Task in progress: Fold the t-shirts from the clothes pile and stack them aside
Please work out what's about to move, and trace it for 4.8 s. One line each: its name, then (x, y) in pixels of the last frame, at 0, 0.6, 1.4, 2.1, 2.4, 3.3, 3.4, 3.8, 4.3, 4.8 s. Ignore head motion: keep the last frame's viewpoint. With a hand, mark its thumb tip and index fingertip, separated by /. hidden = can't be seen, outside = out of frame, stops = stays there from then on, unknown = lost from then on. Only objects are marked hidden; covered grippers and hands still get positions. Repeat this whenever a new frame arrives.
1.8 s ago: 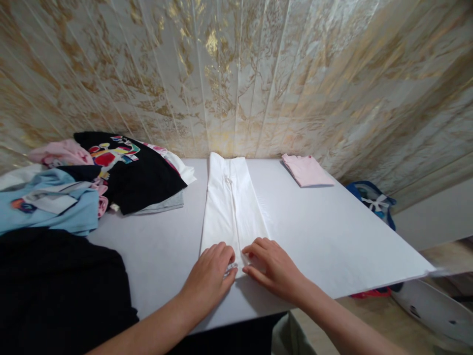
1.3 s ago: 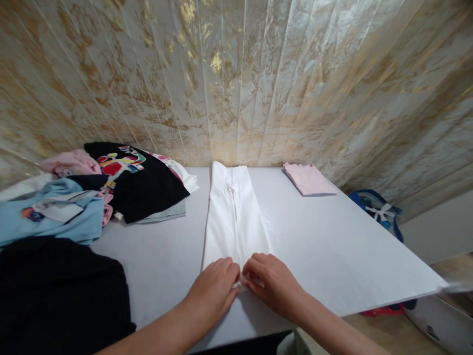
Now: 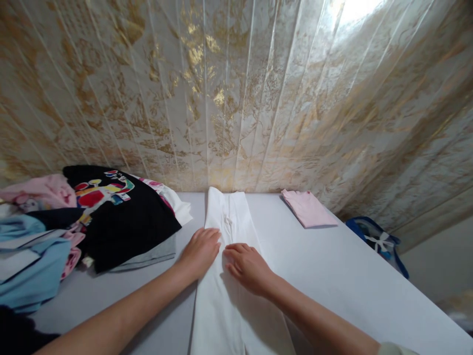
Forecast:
white t-shirt with cartoon print: (232, 264) (233, 255) (233, 251) (235, 252) (236, 253) stops
left hand: (218, 243)/(222, 235) (221, 226)/(218, 214) (222, 225)/(219, 214) (223, 225)/(218, 214) (224, 226)/(221, 214) (224, 226)/(221, 214) (224, 226)/(221, 214) (225, 226)/(231, 219) (226, 231)/(232, 222) (224, 226)/(218, 214)
right hand: (228, 266)/(223, 256) (225, 201)/(226, 197) (220, 193)/(222, 191) (231, 192)/(229, 188) (229, 198)/(232, 197) (225, 202)/(222, 197) stops

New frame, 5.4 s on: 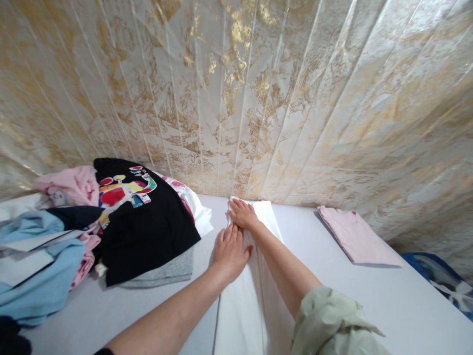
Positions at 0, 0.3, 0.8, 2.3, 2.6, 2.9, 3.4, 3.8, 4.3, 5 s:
left hand: (249, 244)/(241, 227) (250, 245)/(242, 227) (249, 245)/(242, 228) (263, 330)/(260, 285) outside/(261, 314) outside/(277, 350) outside outside outside outside
right hand: (229, 211)/(229, 201) (227, 210)/(229, 201) (242, 205)/(243, 198) (252, 229)/(252, 218) (252, 250)/(249, 231) (249, 275)/(245, 252) unknown

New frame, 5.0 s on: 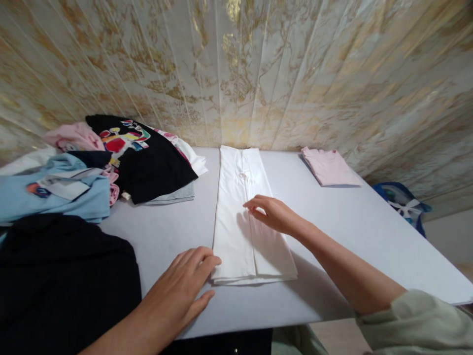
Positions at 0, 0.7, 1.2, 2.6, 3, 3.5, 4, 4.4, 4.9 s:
white t-shirt with cartoon print: (248, 210) (247, 205) (241, 220) (238, 207) stops
left hand: (206, 287)/(221, 270) (224, 261)/(233, 258) (223, 218)/(224, 216) (212, 178)/(218, 174) (214, 176)/(220, 172) (215, 177)/(219, 172) (219, 175)/(220, 176) (218, 174)/(217, 178) (220, 180)/(219, 176)
right hand: (251, 212)/(242, 210) (265, 270)/(246, 257) (261, 226)/(259, 230) (226, 176)/(220, 174) (223, 177)/(220, 177) (222, 178)/(219, 177) (227, 172)/(224, 174) (262, 182)/(259, 182) (261, 183)/(263, 183)

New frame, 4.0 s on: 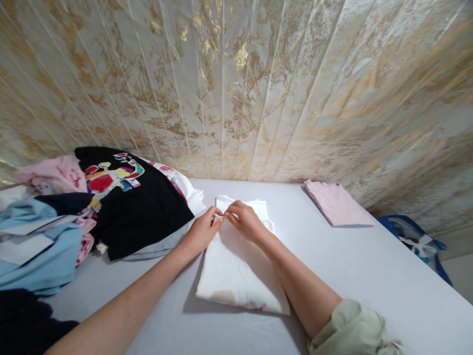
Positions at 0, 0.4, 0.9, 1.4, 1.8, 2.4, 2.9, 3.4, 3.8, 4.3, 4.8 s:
white t-shirt with cartoon print: (241, 256) (242, 256) (241, 254) (238, 236) (238, 235) (234, 234) (236, 234) (252, 247) (246, 338) outside (243, 274)
left hand: (221, 219)/(221, 219) (220, 217)/(217, 221) (222, 225)/(220, 218) (220, 198)/(218, 195) (219, 198)/(218, 201) (219, 195)/(217, 198) (220, 198)/(215, 190) (226, 243)/(232, 228) outside outside (225, 243)/(227, 231)
right hand: (230, 214)/(226, 216) (268, 224)/(265, 222) (268, 227)/(271, 226) (262, 201)/(266, 206) (264, 203)/(264, 207) (263, 204)/(262, 207) (261, 204)/(261, 206) (298, 246)/(286, 212) outside outside (266, 249)/(257, 236)

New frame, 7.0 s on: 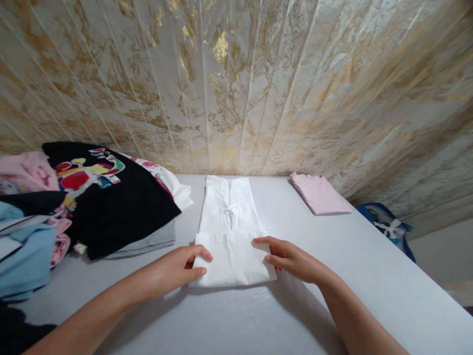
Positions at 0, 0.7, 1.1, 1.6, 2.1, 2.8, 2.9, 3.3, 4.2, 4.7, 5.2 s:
white t-shirt with cartoon print: (231, 233) (230, 235) (230, 235) (230, 239) stops
left hand: (207, 269)/(212, 261) (201, 269)/(209, 264) (205, 252)/(208, 244) (203, 264)/(210, 248) (197, 260)/(208, 247) (197, 255)/(196, 249) (197, 254)/(199, 248) (197, 250)/(196, 250) (202, 269)/(203, 272) (201, 265)/(199, 270) (202, 256)/(192, 260)
right hand: (265, 258)/(254, 246) (267, 263)/(256, 260) (264, 253)/(258, 248) (266, 266)/(262, 267) (270, 268)/(265, 270) (266, 254)/(262, 251) (266, 250)/(261, 246) (223, 255)/(216, 244) (234, 266)/(227, 274) (230, 257)/(229, 259) (233, 252)/(232, 256)

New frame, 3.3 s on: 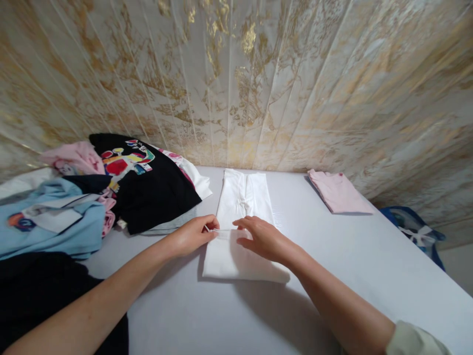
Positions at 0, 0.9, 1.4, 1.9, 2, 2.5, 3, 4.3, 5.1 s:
left hand: (219, 234)/(217, 234) (224, 250)/(224, 253) (223, 247)/(221, 251) (223, 239)/(215, 242) (224, 236)/(218, 238) (222, 247)/(223, 218) (219, 253)/(224, 220) (240, 262)/(247, 257) (242, 258)/(246, 253)
right hand: (241, 241)/(235, 230) (253, 251)/(246, 257) (247, 244)/(246, 245) (250, 240)/(248, 243) (250, 240)/(249, 243) (250, 239)/(251, 243) (249, 239)/(249, 242) (258, 245)/(258, 243) (251, 241)/(249, 240)

